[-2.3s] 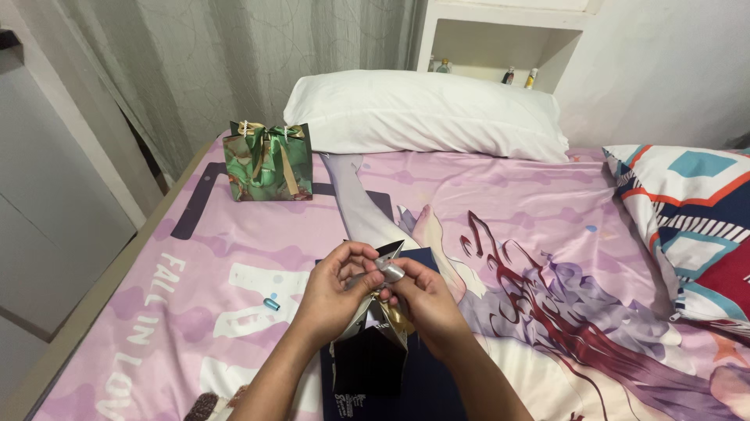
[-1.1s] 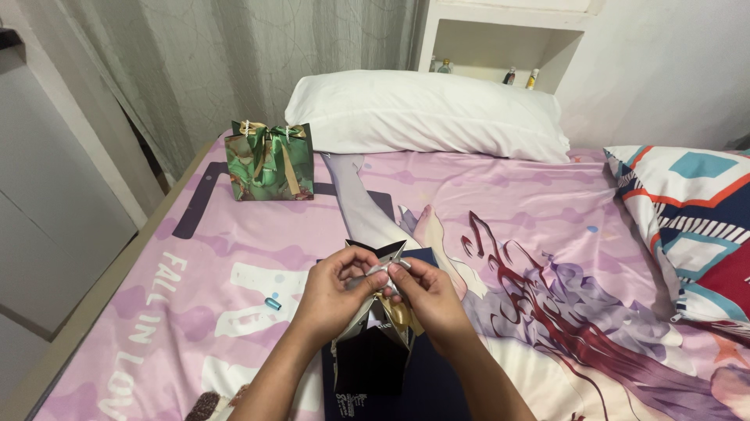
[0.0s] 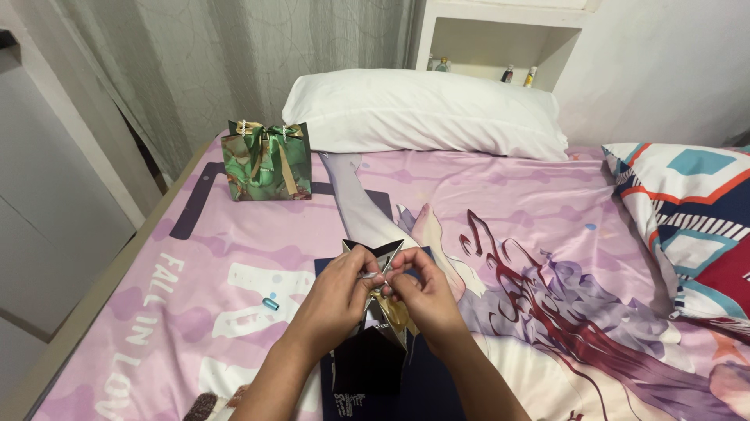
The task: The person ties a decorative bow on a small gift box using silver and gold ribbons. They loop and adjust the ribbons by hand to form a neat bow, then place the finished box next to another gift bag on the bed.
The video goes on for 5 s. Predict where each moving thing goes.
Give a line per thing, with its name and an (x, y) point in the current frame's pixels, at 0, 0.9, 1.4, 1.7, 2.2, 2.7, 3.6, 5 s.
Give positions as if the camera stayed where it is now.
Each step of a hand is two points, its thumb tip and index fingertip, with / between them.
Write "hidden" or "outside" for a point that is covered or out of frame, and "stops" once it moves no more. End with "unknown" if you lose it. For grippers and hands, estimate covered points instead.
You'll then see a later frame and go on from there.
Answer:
left hand: (374, 277)/(369, 273) (373, 260)/(369, 265) (359, 262)/(360, 269) (355, 271)/(352, 277) (342, 273)/(341, 280) (338, 280)/(337, 286) (353, 271)/(350, 267) (355, 278)/(354, 270)
right hand: (393, 280)/(394, 267) (381, 296)/(388, 287) (405, 298)/(416, 295) (417, 303)/(426, 301) (426, 311)/(433, 305) (429, 310)/(437, 306) (412, 297)/(410, 309) (410, 303)/(412, 301)

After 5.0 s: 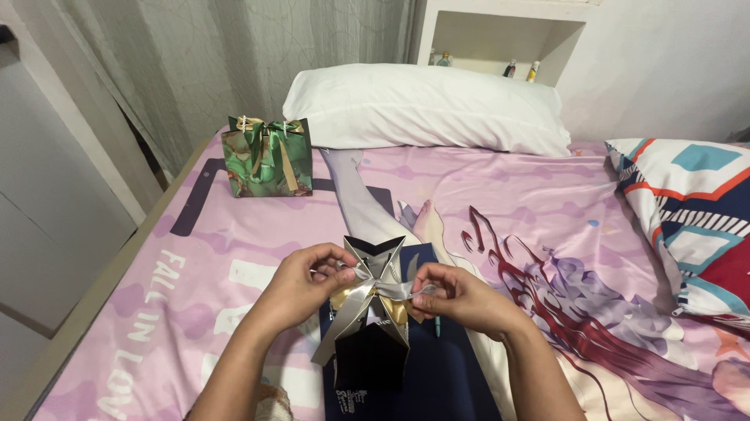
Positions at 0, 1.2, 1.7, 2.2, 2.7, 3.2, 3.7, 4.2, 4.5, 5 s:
black and gold gift box: (371, 319) (371, 319) (371, 319) (371, 319) (371, 319) (362, 307) (354, 345) (346, 362) (353, 356) (356, 355)
silver ribbon: (375, 287) (375, 288) (375, 289) (380, 282) (374, 289) (366, 272) (358, 299) (356, 319) (355, 311) (365, 312)
left hand: (356, 276)/(355, 268) (341, 269)/(341, 269) (365, 325)/(341, 288) (329, 271)/(329, 257) (315, 263)/(307, 247) (338, 269)/(283, 248) (348, 297)/(328, 264) (325, 264)/(314, 248) (306, 256)/(312, 224) (331, 305)/(321, 297)
right hand: (413, 301)/(414, 300) (422, 317)/(435, 313) (410, 312)/(405, 304) (438, 257)/(431, 255) (424, 270)/(429, 241) (368, 344)/(379, 299) (406, 332)/(392, 323) (376, 355)/(382, 311) (401, 303)/(393, 296) (416, 273)/(416, 258)

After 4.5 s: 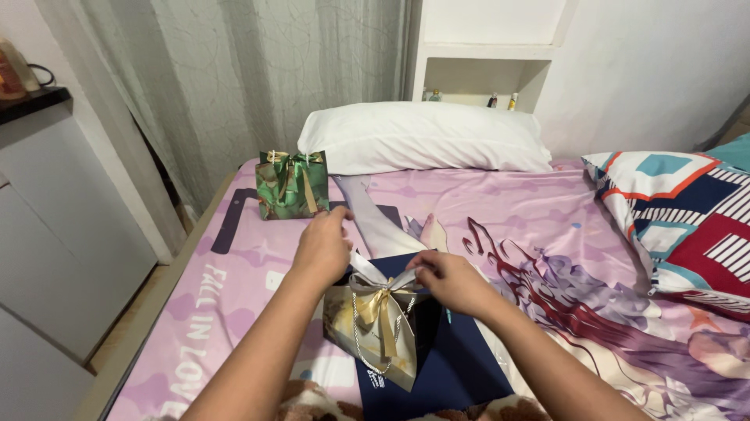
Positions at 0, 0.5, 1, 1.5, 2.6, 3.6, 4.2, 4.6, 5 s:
black and gold gift box: (381, 329) (383, 326) (384, 331) (384, 329) (393, 318) stops
left hand: (346, 242)/(348, 218) (369, 273)/(360, 270) (362, 272)/(366, 266) (383, 282)/(380, 270) (377, 262)/(379, 260) (388, 277)/(389, 273) (390, 289)/(383, 286) (388, 286)/(381, 275) (393, 289)/(387, 276)
right hand: (419, 273)/(412, 270) (429, 251)/(428, 242) (438, 267)/(456, 227) (395, 295)/(392, 285) (406, 274)/(396, 280) (406, 291)/(409, 283) (402, 294)/(400, 282) (411, 302)/(405, 293) (396, 290)/(396, 280)

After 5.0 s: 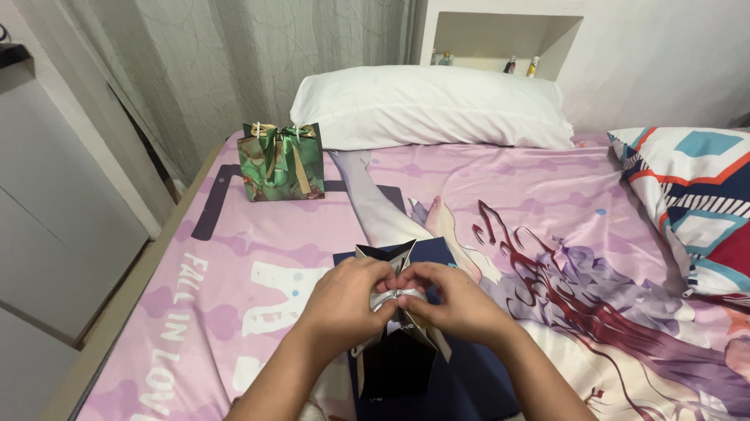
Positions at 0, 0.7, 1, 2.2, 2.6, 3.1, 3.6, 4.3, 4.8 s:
left hand: (396, 304)/(388, 287) (387, 299)/(379, 286) (385, 292)/(377, 282) (395, 301)/(373, 292) (380, 322)/(367, 321) (392, 292)/(376, 286) (382, 292)/(363, 313) (353, 283)/(351, 291) (397, 311)/(376, 289)
right hand: (399, 304)/(399, 289) (409, 293)/(409, 290) (411, 289)/(410, 283) (405, 296)/(405, 283) (413, 318)/(402, 309) (410, 289)/(408, 282) (418, 273)/(424, 287) (425, 272)/(435, 279) (410, 296)/(414, 282)

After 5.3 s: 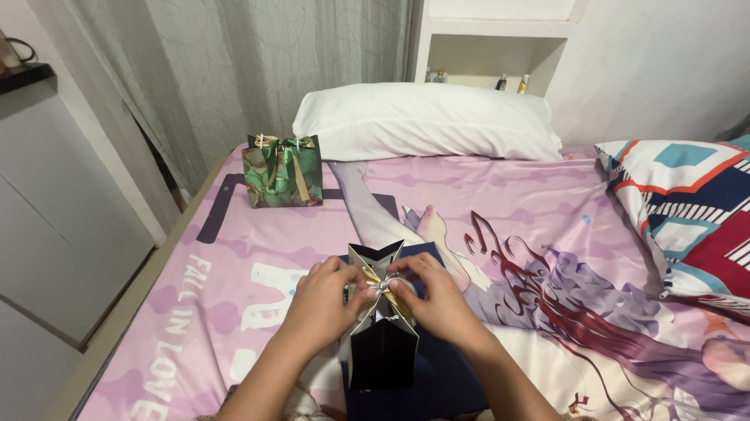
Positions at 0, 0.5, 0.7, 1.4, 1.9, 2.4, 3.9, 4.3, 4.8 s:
left hand: (376, 295)/(363, 283) (377, 293)/(370, 286) (374, 293)/(371, 284) (377, 295)/(374, 287) (385, 285)/(372, 286) (380, 291)/(379, 287) (382, 282)/(380, 285) (379, 281)/(377, 287) (366, 287)/(353, 289)
right hand: (391, 283)/(391, 272) (388, 285)/(390, 283) (391, 290)/(392, 286) (388, 283)/(390, 284) (395, 281)/(395, 277) (391, 293)/(393, 283) (393, 284)/(396, 292) (396, 286)/(394, 294) (415, 275)/(416, 277)

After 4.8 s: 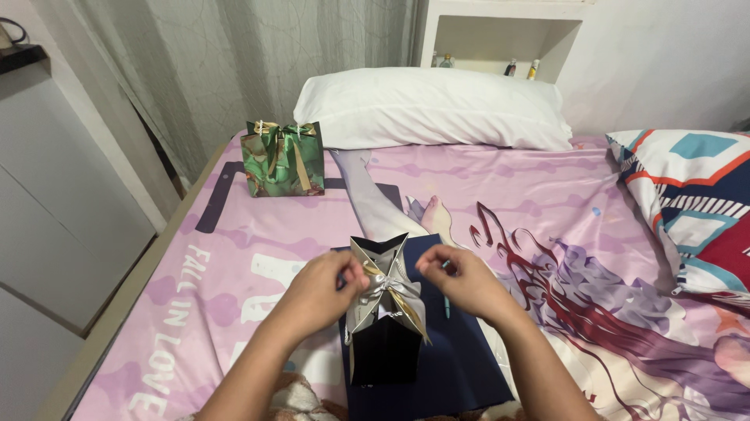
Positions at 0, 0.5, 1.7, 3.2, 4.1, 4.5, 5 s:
silver ribbon: (386, 283) (385, 281) (386, 281) (384, 281) (398, 272) (417, 263) (417, 260)
left hand: (368, 282)/(355, 283) (361, 280)/(358, 272) (362, 286)/(360, 282) (355, 286)/(354, 284) (383, 266)/(373, 248) (411, 272)/(401, 268) (400, 275)/(405, 258)
right hand: (420, 270)/(421, 272) (407, 279)/(411, 269) (417, 287)/(421, 284) (424, 286)/(427, 281) (433, 265)/(427, 269) (425, 273)/(425, 264) (423, 263)/(427, 251)

